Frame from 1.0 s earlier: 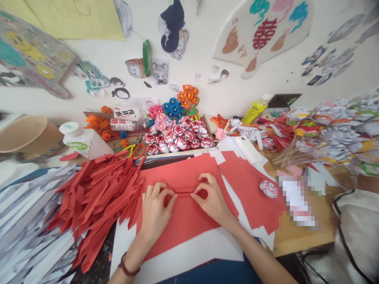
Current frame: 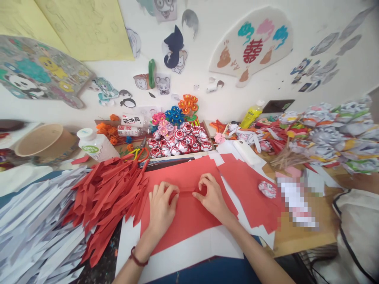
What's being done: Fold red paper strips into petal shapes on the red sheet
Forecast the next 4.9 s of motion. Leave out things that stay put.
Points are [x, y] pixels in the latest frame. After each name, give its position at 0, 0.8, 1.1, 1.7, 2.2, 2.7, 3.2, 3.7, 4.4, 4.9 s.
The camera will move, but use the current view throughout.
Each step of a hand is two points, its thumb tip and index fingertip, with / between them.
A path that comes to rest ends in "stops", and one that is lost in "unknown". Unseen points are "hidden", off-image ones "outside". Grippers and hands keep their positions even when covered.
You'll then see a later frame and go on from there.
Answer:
narrow folded red paper strip: [187, 192] [185, 192] [183, 192] [189, 190] [187, 191] [185, 191] [187, 195] [186, 192] [187, 195] [155, 179]
left hand: [174, 194]/[178, 194] [164, 199]/[177, 196] [164, 198]/[173, 201] [181, 193]/[184, 190] [180, 193]/[181, 194] [181, 194]/[182, 195] [174, 205]/[179, 204] [179, 201]/[181, 203] [175, 197]/[184, 197] [150, 190]/[154, 181]
right hand: [196, 192]/[201, 190] [197, 192]/[202, 191] [197, 193]/[201, 192] [196, 192]/[194, 189] [193, 192]/[193, 191] [188, 192]/[191, 192] [198, 195]/[195, 199] [194, 193]/[192, 197] [202, 191]/[191, 193] [212, 179]/[206, 173]

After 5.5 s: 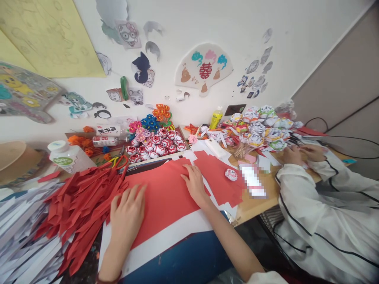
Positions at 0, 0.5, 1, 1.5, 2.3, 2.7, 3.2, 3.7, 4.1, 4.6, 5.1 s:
large red paper sheet: [161, 200] [164, 200] [170, 197] [164, 199] stops
left hand: [141, 198]/[146, 185] [134, 202]/[135, 190] [143, 186]/[137, 184] [150, 191]/[156, 178] [163, 199]/[171, 185] [165, 201]/[174, 187] [167, 202]/[175, 187] [168, 203]/[176, 188] [168, 203]/[176, 188] [168, 204]/[175, 189] [166, 207]/[175, 190]
right hand: [184, 174]/[183, 166] [193, 173]/[194, 159] [208, 172]/[206, 161] [185, 198]/[175, 192] [182, 192]/[174, 188] [183, 193]/[176, 190] [184, 193]/[177, 190] [184, 193]/[178, 191] [184, 193]/[178, 191] [182, 199]/[179, 195] [182, 199]/[180, 196]

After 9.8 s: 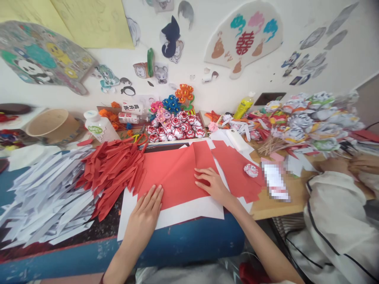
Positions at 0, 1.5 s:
left hand: [158, 206]/[166, 190] [133, 226]/[140, 206]

